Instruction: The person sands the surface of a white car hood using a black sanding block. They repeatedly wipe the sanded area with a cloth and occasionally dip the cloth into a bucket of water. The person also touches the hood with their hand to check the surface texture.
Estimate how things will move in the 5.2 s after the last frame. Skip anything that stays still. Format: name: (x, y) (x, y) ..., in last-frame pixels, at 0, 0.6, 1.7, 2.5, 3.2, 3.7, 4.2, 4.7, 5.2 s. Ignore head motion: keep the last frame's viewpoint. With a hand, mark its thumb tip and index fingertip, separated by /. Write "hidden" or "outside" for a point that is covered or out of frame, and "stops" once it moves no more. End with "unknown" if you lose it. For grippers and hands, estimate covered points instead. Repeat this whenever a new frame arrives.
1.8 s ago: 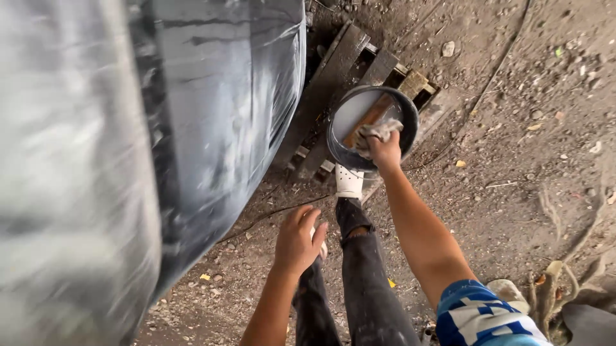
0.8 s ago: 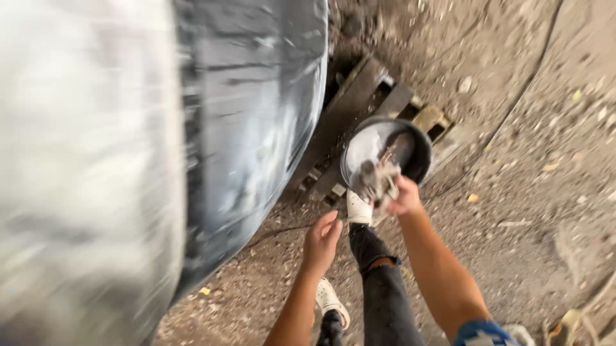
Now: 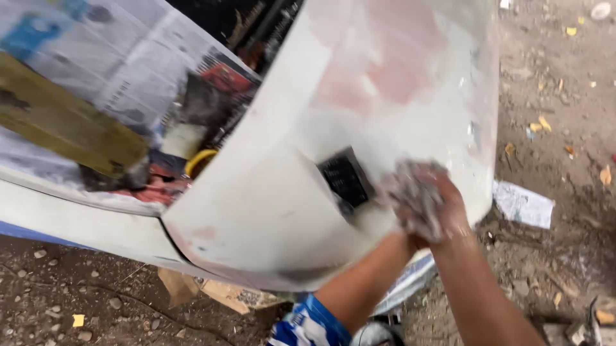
gray wet cloth: (414, 195) (408, 98) (445, 135) (411, 73) (262, 102) (289, 116) (285, 111) (287, 117) (287, 121)
black sanding block wrapped in sandpaper: (346, 181) (346, 181) (346, 181) (346, 181) (346, 181) (348, 99) (334, 126) (349, 91) (344, 93)
left hand: (397, 140)/(396, 134) (276, 152)/(275, 118) (308, 123)/(305, 91) (322, 115)/(323, 85) (270, 106)/(259, 90) (283, 128)/(287, 107) (279, 119)/(285, 108) (280, 126)/(287, 115) (276, 131)/(291, 119)
right hand: (430, 170)/(420, 164) (398, 89)/(404, 80) (429, 131)/(439, 124) (407, 52)/(411, 57) (315, 171)/(334, 133) (330, 111)/(334, 93) (318, 122)/(319, 103) (332, 96)/(336, 80) (325, 98)/(332, 81)

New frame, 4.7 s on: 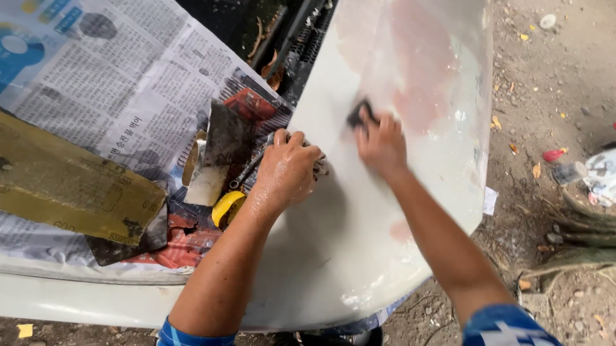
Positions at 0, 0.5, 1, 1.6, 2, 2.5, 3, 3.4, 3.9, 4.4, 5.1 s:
gray wet cloth: (315, 163) (315, 170) (315, 168) (317, 170) (318, 171) (318, 174) (322, 173) (322, 174) (320, 155) (320, 157) (319, 148)
black sanding block wrapped in sandpaper: (362, 115) (355, 117) (342, 151) (359, 98) (359, 105) (352, 136) (356, 136) (352, 135) (365, 103) (369, 49) (329, 64)
left hand: (305, 174)/(313, 160) (301, 181)/(319, 165) (302, 178)/(313, 166) (302, 180)/(315, 166) (302, 178)/(314, 166) (305, 176)/(314, 165) (308, 177)/(314, 166) (307, 176)/(315, 165) (315, 168)/(314, 149) (308, 163)/(316, 150) (322, 177)/(323, 139)
right hand: (359, 131)/(365, 112) (350, 133)/(359, 112) (339, 170)/(343, 147) (358, 114)/(364, 94) (357, 121)/(366, 101) (349, 147)/(361, 124) (348, 158)/(356, 133) (349, 150)/(355, 127) (362, 120)/(369, 99) (357, 64)/(369, 57) (324, 78)/(330, 56)

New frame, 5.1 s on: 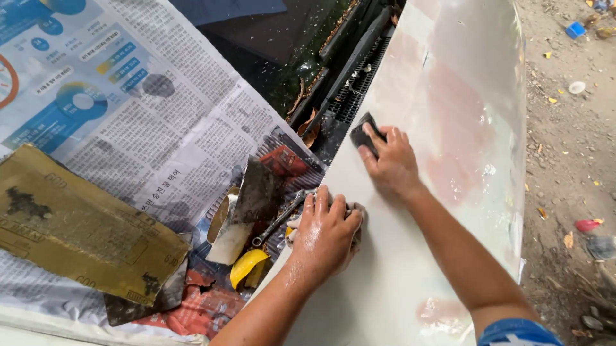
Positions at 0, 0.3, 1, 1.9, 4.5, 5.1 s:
gray wet cloth: (352, 219) (355, 224) (359, 225) (356, 223) (340, 213) (347, 243)
black sanding block wrapped in sandpaper: (366, 134) (378, 96) (393, 67) (381, 65) (380, 131) (394, 105)
left hand: (353, 250)/(358, 212) (354, 251)/(358, 217) (358, 251)/(363, 217) (356, 250)/(361, 215) (358, 229)/(357, 217) (342, 265)/(349, 237)
right hand: (361, 148)/(367, 127) (374, 111)/(380, 92) (388, 77)/(395, 72) (378, 81)/(385, 64) (374, 143)/(382, 127) (382, 120)/(393, 105)

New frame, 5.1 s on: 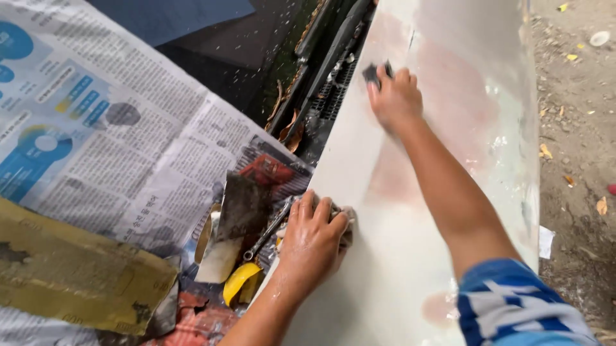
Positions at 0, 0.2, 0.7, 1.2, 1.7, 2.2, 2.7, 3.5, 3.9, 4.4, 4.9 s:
gray wet cloth: (342, 224) (338, 229) (337, 221) (340, 220) (340, 216) (341, 216) (338, 218) (388, 73) (360, 192) (347, 343) outside
black sanding block wrapped in sandpaper: (377, 75) (360, 100) (346, 114) (342, 109) (342, 92) (356, 84) (376, 196) (410, 265) (411, 267) (409, 281) (405, 283)
left hand: (340, 245)/(343, 218) (335, 243)/(338, 216) (333, 242)/(335, 212) (337, 240)/(337, 217) (339, 237)/(343, 209) (337, 239)/(339, 213) (345, 232)/(344, 210) (386, 76)/(384, 67) (365, 198)/(362, 187) (358, 345)/(352, 335) outside/(364, 329)
right hand: (367, 93)/(377, 76) (351, 115)/(361, 93) (339, 129)/(347, 104) (339, 120)/(343, 96) (340, 99)/(341, 77) (356, 96)/(364, 74) (370, 214)/(378, 188) (401, 290)/(416, 262) (402, 289)/(415, 264) (398, 297)/(412, 274) (392, 300)/(406, 276)

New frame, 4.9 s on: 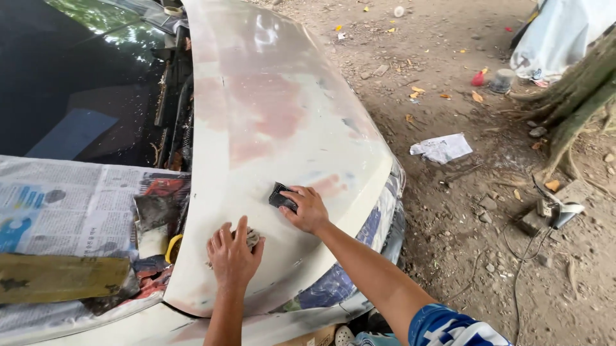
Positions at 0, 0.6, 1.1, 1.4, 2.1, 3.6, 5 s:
gray wet cloth: (248, 240) (246, 241) (244, 239) (244, 239) (245, 239) (236, 228) (221, 219)
black sanding block wrapped in sandpaper: (283, 197) (280, 198) (278, 196) (279, 195) (285, 195) (243, 182) (245, 191)
left hand: (261, 238)/(246, 222) (256, 238)/(243, 231) (254, 237)/(241, 229) (254, 237)/(242, 230) (252, 234)/(246, 230) (239, 184)/(246, 187) (217, 179)/(236, 195)
right hand: (281, 211)/(283, 194) (280, 209)/(283, 191) (278, 207)/(280, 190) (278, 207)/(280, 190) (282, 209)/(287, 187) (243, 191)/(253, 165) (252, 190)/(247, 154)

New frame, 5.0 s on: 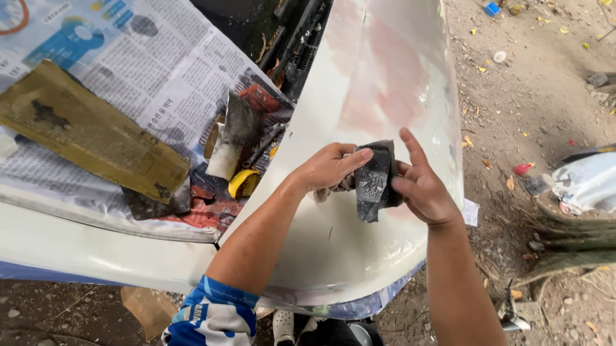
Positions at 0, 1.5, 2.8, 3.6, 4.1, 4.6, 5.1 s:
gray wet cloth: (332, 187) (326, 188) (343, 166) stops
black sanding block wrapped in sandpaper: (377, 177) (363, 154) (358, 120) (322, 92) (350, 47) (350, 39) (336, 55)
left hand: (369, 150)/(358, 171) (355, 154)/(354, 154) (353, 154)/(337, 134) (339, 180)/(337, 155) (336, 175)/(336, 163) stops
right hand: (391, 185)/(397, 137) (374, 182)/(390, 138) (357, 134)/(367, 110) (330, 97)/(334, 86) (346, 65)/(353, 54) (341, 56)/(352, 46) (331, 73)/(339, 55)

